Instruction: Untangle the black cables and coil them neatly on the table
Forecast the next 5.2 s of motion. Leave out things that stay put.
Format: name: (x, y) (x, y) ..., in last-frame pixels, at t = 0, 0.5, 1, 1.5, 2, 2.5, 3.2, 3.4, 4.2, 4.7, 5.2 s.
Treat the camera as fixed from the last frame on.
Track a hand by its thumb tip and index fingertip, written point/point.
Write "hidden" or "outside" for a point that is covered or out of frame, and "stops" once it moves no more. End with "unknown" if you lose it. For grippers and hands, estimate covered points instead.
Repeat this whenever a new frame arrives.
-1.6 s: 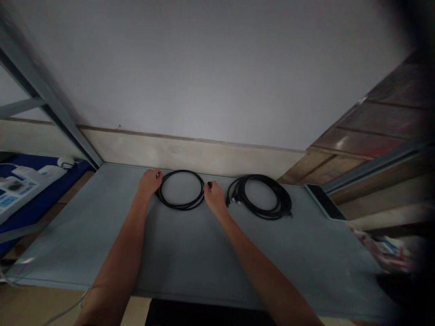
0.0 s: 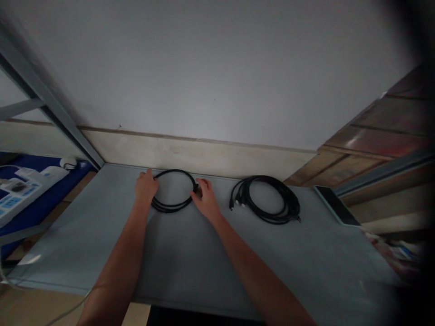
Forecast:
black cable: (266, 197) (266, 197) (266, 197) (263, 199) (264, 197) (280, 189) (226, 217) (224, 219) (230, 225) (237, 231) (235, 230)
left hand: (155, 178)/(152, 171) (155, 176)/(151, 168) (202, 191)/(205, 188) (199, 192)/(201, 185) (200, 193)/(201, 182) (204, 189)/(204, 181) (207, 192)/(207, 195) (207, 192)/(208, 194) (187, 222)/(190, 222) (177, 223)/(183, 223) (194, 219)/(201, 211)
right hand: (192, 192)/(194, 179) (189, 196)/(188, 193) (243, 178)/(238, 176) (279, 181)/(277, 180) (277, 180)/(275, 177) (305, 166)/(297, 164) (242, 190)/(240, 197) (237, 194)/(234, 192) (245, 211)/(241, 211) (262, 202)/(259, 201) (256, 203)/(253, 201)

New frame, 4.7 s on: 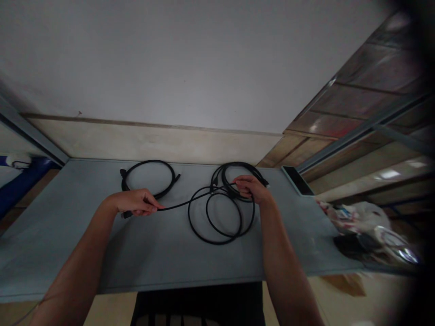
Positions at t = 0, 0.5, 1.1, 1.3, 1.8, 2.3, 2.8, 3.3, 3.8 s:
black cable: (215, 211) (213, 210) (199, 215) (194, 212) (202, 200) (200, 206) (195, 216) (191, 223) (190, 222)
left hand: (156, 211)/(164, 210) (174, 205)/(182, 197) (185, 187)/(188, 185) (179, 185)/(183, 183) (156, 172)/(157, 172) unknown
right hand: (237, 183)/(235, 183) (232, 184)/(230, 183) (204, 189)/(196, 184) (204, 188)/(197, 183) (228, 177)/(223, 171) (221, 179)/(218, 176) (201, 190)/(198, 188) (207, 186)/(203, 185) (212, 186)/(208, 181)

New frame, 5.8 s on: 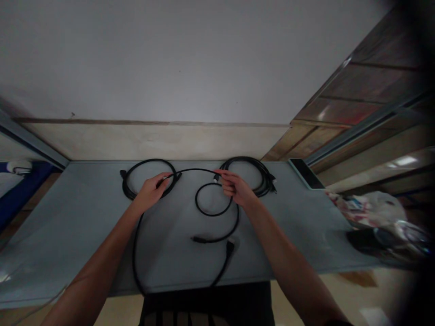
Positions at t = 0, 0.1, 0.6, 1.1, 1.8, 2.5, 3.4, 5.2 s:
right hand: (222, 177)/(216, 171) (217, 178)/(212, 172) (209, 185)/(201, 179) (225, 182)/(216, 177) (219, 177)/(214, 175) (207, 188)/(201, 186) (232, 177)/(227, 176) (223, 175)/(229, 179)

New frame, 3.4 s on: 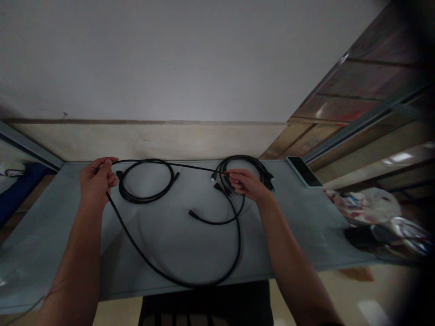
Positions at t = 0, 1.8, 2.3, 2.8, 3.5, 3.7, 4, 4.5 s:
black cable: (184, 217) (189, 219) (185, 214) (185, 211) (188, 224) (187, 227) (189, 226) (187, 223)
right hand: (230, 176)/(224, 175) (220, 174)/(227, 178) (235, 172)/(239, 174) (240, 174)/(241, 174) (237, 180)/(234, 181) (231, 183)/(226, 185) (220, 190)/(222, 192) (230, 179)/(233, 188)

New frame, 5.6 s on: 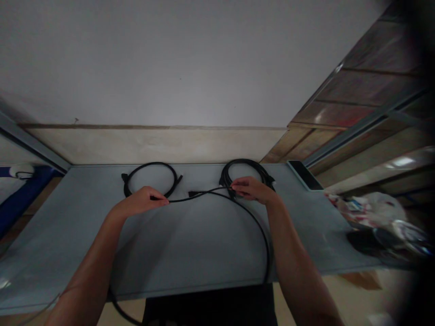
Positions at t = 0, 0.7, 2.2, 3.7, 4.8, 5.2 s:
black cable: (189, 235) (189, 234) (187, 229) (196, 215) (207, 216) (205, 215)
left hand: (167, 205)/(168, 207) (165, 199)/(168, 197) (166, 188)/(166, 190) (167, 180)/(170, 174) (179, 183)/(181, 190) (173, 178)/(171, 188)
right hand: (231, 189)/(230, 190) (228, 187)/(225, 188) (230, 185)/(228, 188) (219, 183)/(218, 192) (203, 205)/(193, 211) (227, 173)/(229, 191)

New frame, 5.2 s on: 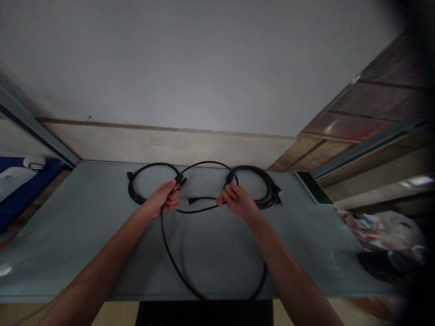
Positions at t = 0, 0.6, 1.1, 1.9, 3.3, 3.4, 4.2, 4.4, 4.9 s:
black cable: (209, 220) (200, 236) (209, 235) (205, 241) (196, 227) (195, 228) (204, 225) (202, 223) (198, 230)
left hand: (178, 180)/(176, 189) (187, 198)/(181, 207) (194, 196)/(195, 204) (197, 203)/(195, 211) (183, 193)/(183, 199) (184, 193)/(183, 200) (193, 196)/(190, 203) (188, 195)/(186, 201) (191, 195)/(191, 201)
right hand: (234, 179)/(235, 197) (205, 202)/(197, 198) (211, 192)/(205, 192) (205, 203)/(204, 208) (216, 188)/(216, 194) (213, 191)/(213, 196) (225, 181)/(228, 190) (225, 180)/(229, 189) (211, 190)/(209, 196)

